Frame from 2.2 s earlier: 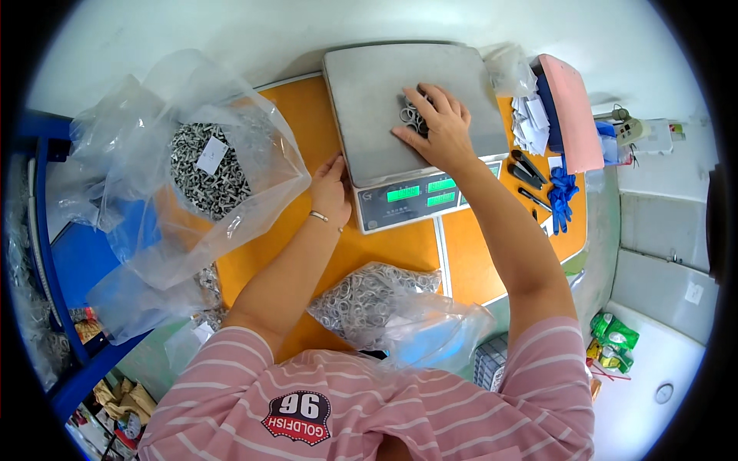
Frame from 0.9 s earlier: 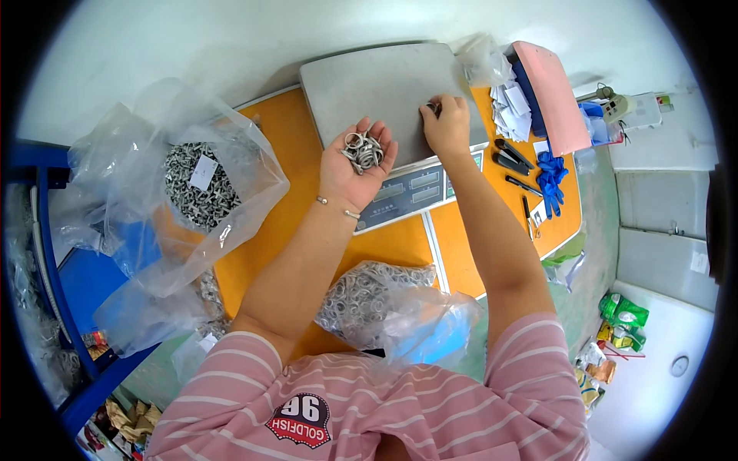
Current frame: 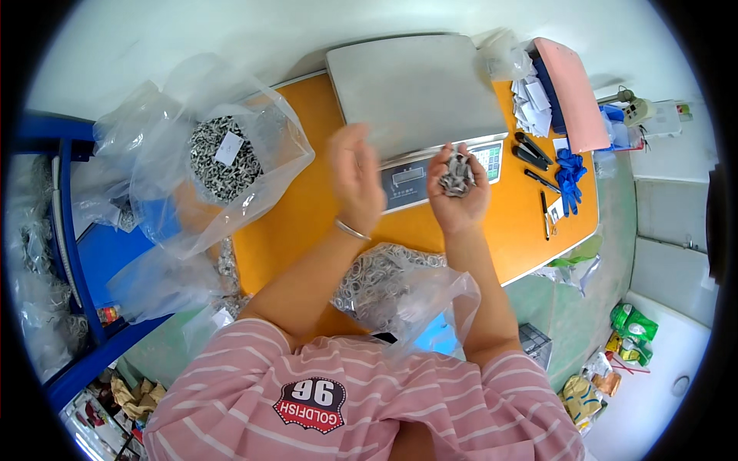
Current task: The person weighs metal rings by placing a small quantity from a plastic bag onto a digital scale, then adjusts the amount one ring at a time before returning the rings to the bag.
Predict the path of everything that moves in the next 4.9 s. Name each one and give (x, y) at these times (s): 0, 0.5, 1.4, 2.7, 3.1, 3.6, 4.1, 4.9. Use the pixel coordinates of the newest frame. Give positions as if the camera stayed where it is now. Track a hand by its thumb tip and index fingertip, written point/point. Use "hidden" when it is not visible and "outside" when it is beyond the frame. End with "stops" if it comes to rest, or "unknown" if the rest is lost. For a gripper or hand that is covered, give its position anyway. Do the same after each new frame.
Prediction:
handful of metal rings: (457, 174) (480, 249) (482, 265) (504, 300) (498, 283) (490, 266) stops
left hand: (366, 148)/(358, 125) (342, 145)/(353, 141) (360, 205)/(373, 200) unknown
right hand: (474, 159)/(466, 147) (498, 234)/(491, 226) (509, 253)/(502, 253) (524, 286)/(521, 287) (520, 265)/(515, 267) (507, 248)/(504, 244) stops

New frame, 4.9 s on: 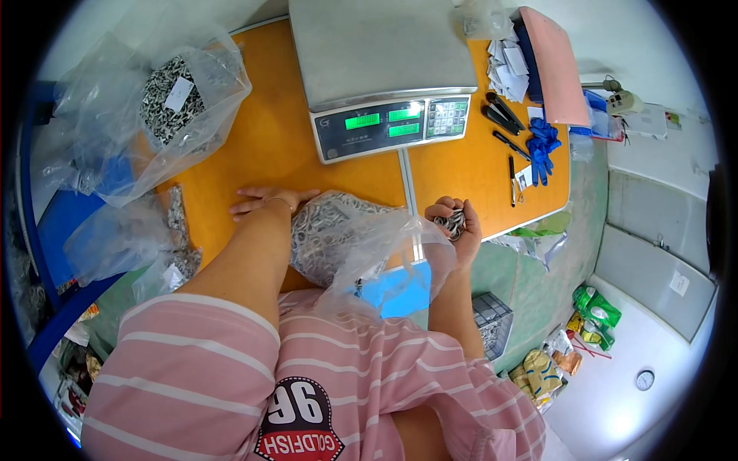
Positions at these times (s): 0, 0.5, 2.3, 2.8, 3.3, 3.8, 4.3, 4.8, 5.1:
handful of metal rings: (452, 222) (454, 219) (390, 37) stops
right hand: (471, 202)/(465, 207) (470, 200)/(465, 202) (484, 119)/(481, 115) (452, 124)/(457, 116) (443, 123)/(458, 118) (436, 130)/(457, 118) (461, 122)/(459, 116) (467, 109)/(457, 109) (464, 107)/(461, 107)

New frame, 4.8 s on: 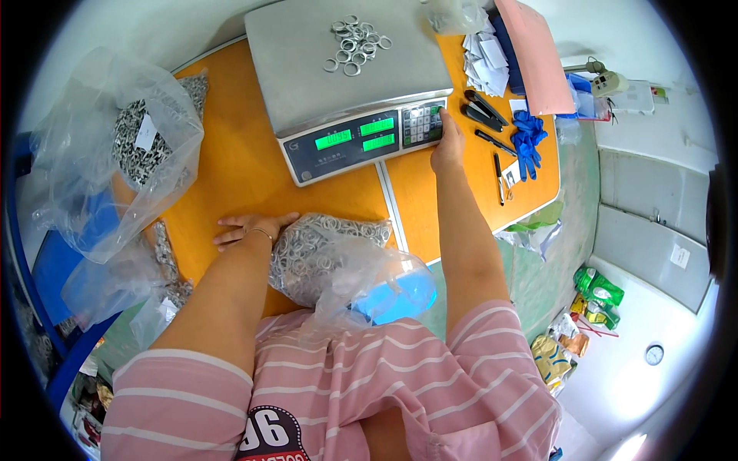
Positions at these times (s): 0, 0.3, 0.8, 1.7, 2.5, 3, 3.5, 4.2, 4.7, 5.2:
handful of metal rings: (356, 45) (356, 45) (356, 45) (356, 45) (356, 45) (356, 45) (356, 45) (356, 45) (340, 43) (347, 40)
single metal ring: hidden hidden hidden hidden (447, 119) (375, 43) (384, 42) (384, 42) hidden hidden
right hand: (445, 110)/(435, 110) (442, 109)/(439, 109) (482, 205)/(475, 203) (338, 276)/(329, 268) (446, 124)/(438, 113) (371, 49)/(371, 42) (465, 162)/(466, 158) (384, 50)/(413, 26) (322, 59)/(328, 27) (335, 41)/(338, 39)

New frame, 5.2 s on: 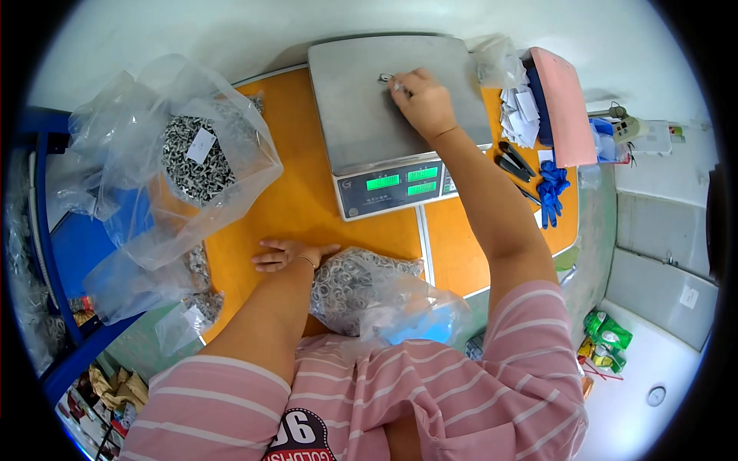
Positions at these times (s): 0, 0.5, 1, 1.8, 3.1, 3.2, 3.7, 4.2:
handful of metal rings: (401, 88) (523, 310) (392, 317) hidden hidden hidden hidden hidden
right hand: (392, 88)/(395, 86) (543, 291)/(519, 301) (389, 317)/(387, 301) (498, 150)/(495, 142) (371, 83)/(387, 79) (371, 82)/(383, 79) (401, 112)/(400, 108) (402, 309)/(404, 298)

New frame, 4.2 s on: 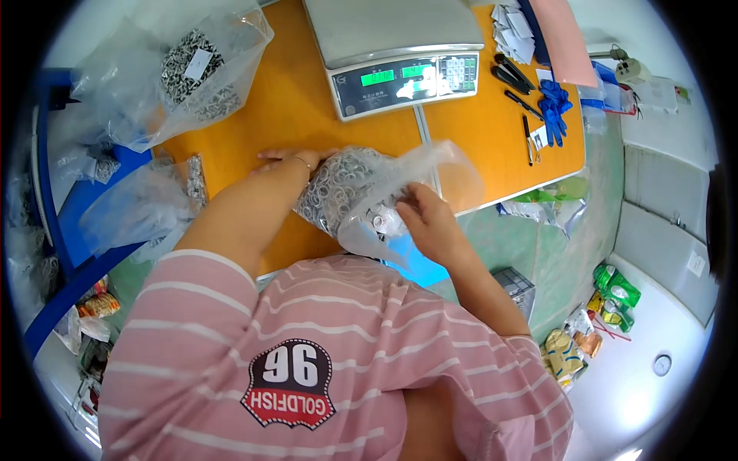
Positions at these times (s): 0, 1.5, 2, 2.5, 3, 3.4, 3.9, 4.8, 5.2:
clear plastic bag of metal rings: (367, 198) outside outside stops
left hand: (325, 151)/(263, 151) outside (307, 25)/(304, 15) (323, 219)/(288, 163) (343, 214)/(290, 160) (341, 215)/(292, 160) (343, 217)/(292, 162) (286, 41)/(304, 43) (297, 33)/(318, 29)
right hand: (405, 200)/(407, 190) outside (513, 147)/(500, 148) (465, 182)/(487, 182) (467, 172)/(490, 180) (469, 173)/(491, 181) unknown

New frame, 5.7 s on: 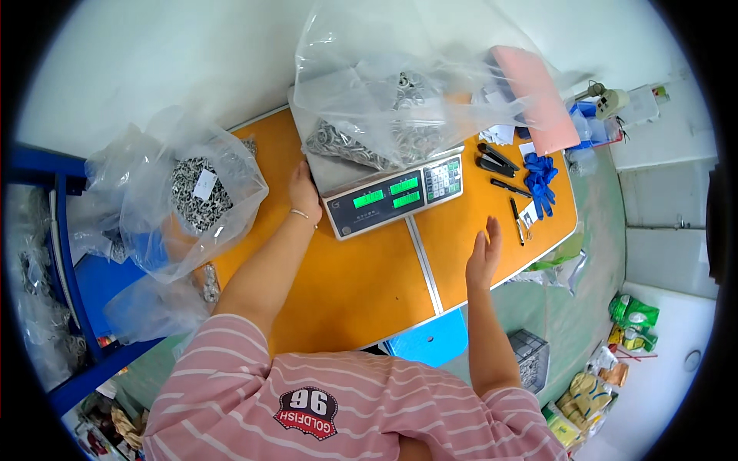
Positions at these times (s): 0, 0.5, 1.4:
left hand: (302, 162)/(315, 157) (309, 172)/(321, 167) (286, 214)/(292, 212)
right hand: (480, 235)/(492, 221) (449, 244)/(457, 229) (404, 114)/(396, 111)

